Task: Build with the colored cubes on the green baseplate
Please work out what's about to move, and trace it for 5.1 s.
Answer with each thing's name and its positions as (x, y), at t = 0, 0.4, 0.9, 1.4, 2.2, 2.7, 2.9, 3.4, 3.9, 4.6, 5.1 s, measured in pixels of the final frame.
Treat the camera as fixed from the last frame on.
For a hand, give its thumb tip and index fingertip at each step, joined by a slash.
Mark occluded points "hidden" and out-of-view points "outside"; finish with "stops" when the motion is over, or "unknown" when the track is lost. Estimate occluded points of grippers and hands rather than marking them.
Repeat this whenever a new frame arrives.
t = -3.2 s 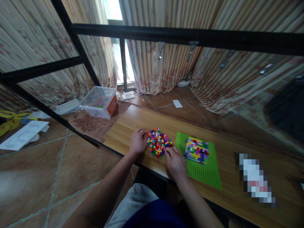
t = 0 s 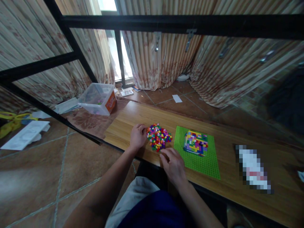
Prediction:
small pink cube: hidden hidden hidden (161, 144) (166, 141) (207, 144) (210, 145) (200, 142) (201, 142) (204, 143) (203, 141)
right hand: (162, 154)/(159, 153) (158, 150)/(156, 150) (163, 148)/(159, 147) (164, 146)/(159, 144) (168, 144)/(163, 142) (211, 146)/(207, 143) (213, 146)/(209, 144) (205, 145)/(201, 142) (205, 144)/(201, 143) (205, 143)/(206, 139) (204, 141)/(204, 138)

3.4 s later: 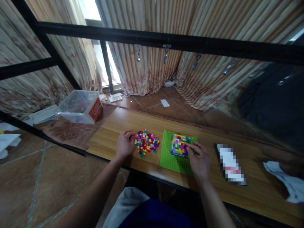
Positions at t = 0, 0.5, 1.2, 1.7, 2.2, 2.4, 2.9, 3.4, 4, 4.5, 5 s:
small purple cube: hidden hidden hidden hidden hidden hidden (154, 152) (179, 153) (183, 146) (187, 146) (186, 145)
right hand: (189, 147)/(186, 145) (189, 147)/(186, 146) (190, 146)/(190, 142) (188, 144)/(189, 141) (190, 144)/(193, 141) (167, 151)/(166, 148) (155, 153)/(154, 155) (181, 155)/(178, 152) (184, 147)/(182, 147) (189, 147)/(189, 145) (187, 144)/(190, 141)

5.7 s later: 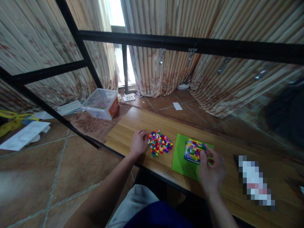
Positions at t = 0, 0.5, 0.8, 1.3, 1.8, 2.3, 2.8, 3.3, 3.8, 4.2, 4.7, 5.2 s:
small blue cube: hidden (165, 151) (165, 150) (189, 155) (200, 151) (198, 149) (199, 150) hidden hidden hidden hidden hidden
small red cube: hidden hidden hidden hidden hidden hidden hidden hidden hidden (169, 149) (190, 151) (196, 151)
right hand: (202, 152)/(205, 148) (167, 153)/(165, 152) (166, 152)/(163, 152) (192, 157)/(188, 155) (202, 152)/(198, 150) (201, 151)/(197, 148) (200, 150)/(204, 149) (200, 150)/(202, 149) (178, 152)/(175, 149) (171, 150)/(169, 150) (191, 153)/(189, 152) (199, 152)/(196, 151)

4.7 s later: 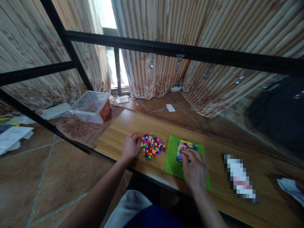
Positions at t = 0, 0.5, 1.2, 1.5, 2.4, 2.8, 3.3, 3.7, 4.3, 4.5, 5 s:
small red cube: (181, 153) (187, 152) (189, 150) (188, 150) hidden hidden hidden hidden hidden hidden hidden
small orange cube: hidden hidden hidden hidden hidden (163, 149) (185, 150) (185, 151) (186, 149) (185, 148) (190, 150)
right hand: (183, 154)/(181, 153) (190, 153)/(188, 153) (193, 150)/(194, 148) (192, 149)/(193, 147) (168, 152)/(165, 151) (165, 151)/(161, 152) (188, 153)/(183, 150) (188, 152)/(183, 151) (189, 152)/(185, 145) (188, 152)/(184, 144) (193, 151)/(193, 145)

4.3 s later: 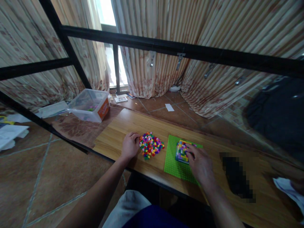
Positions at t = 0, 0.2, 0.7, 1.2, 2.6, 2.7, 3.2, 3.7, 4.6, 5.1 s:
left hand: (138, 138)/(141, 138) (138, 138)/(141, 138) (138, 137)/(141, 138) (138, 137)/(141, 138) (138, 137)/(140, 137) (139, 137)/(141, 137) (158, 149)/(161, 147) (158, 147)/(161, 146) (174, 150)/(176, 150) (175, 151)/(180, 152)
right hand: (188, 151)/(184, 145) (187, 151)/(183, 144) (193, 151)/(192, 145) (188, 147)/(190, 144) (197, 148)/(197, 144) (207, 152)/(206, 147) (207, 153)/(203, 151) (208, 154)/(205, 152) stops

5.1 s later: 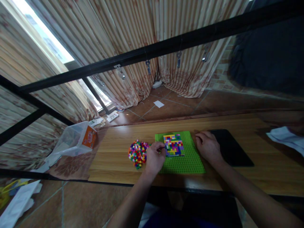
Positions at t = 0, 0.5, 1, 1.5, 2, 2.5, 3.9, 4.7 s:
left hand: (162, 150)/(166, 149) (163, 149)/(166, 147) (169, 147)/(172, 147) (166, 147)/(167, 141) (166, 144)/(167, 141) (166, 143)/(165, 140) (168, 143)/(166, 138) (151, 153)/(153, 149)

